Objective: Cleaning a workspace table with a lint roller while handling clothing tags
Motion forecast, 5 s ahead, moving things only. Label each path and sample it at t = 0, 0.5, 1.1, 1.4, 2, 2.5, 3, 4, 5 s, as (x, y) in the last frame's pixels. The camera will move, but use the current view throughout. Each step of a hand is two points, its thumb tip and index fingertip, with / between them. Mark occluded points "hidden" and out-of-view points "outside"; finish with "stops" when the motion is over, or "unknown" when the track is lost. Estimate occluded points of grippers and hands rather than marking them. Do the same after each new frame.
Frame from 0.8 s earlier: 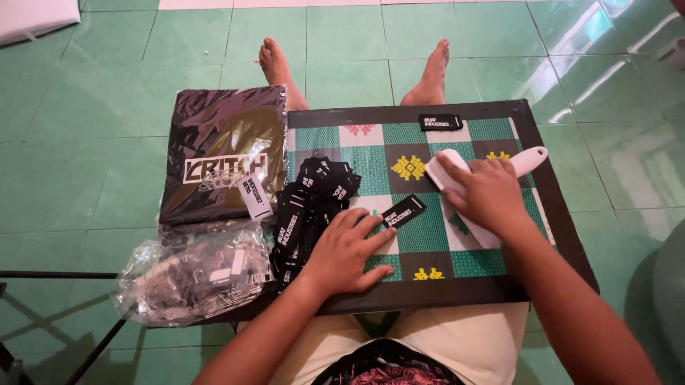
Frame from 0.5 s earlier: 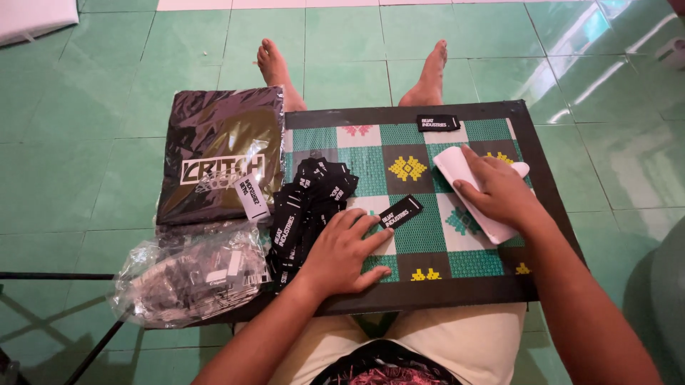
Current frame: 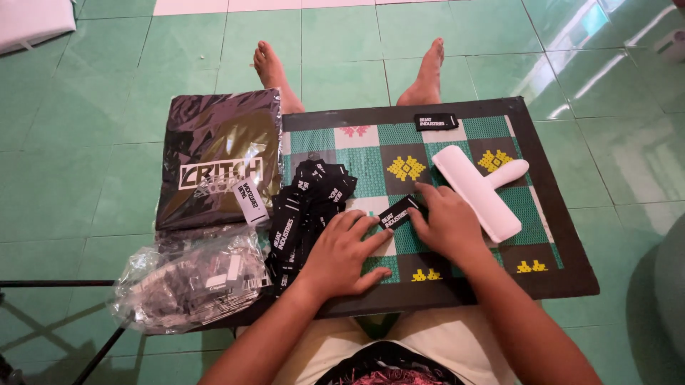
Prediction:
black clothing tag with white lettering: (398, 213) (398, 213) (391, 212) (390, 218) (389, 222) (388, 223) (388, 224) stops
left hand: (393, 273)/(389, 233) (391, 271)/(388, 233) (396, 228)/(386, 177) (381, 209)/(381, 188) (378, 212)/(379, 193) (378, 212)/(380, 196) (378, 212)/(380, 196) (376, 211)/(379, 194) (379, 216)/(382, 199)
right hand: (412, 212)/(416, 185) (412, 209)/(414, 192) (411, 200)/(405, 193) (411, 205)/(407, 199) (415, 200)/(404, 199) (410, 218)/(402, 202) (412, 218)/(401, 202) (412, 215)/(402, 216) (405, 217)/(404, 216)

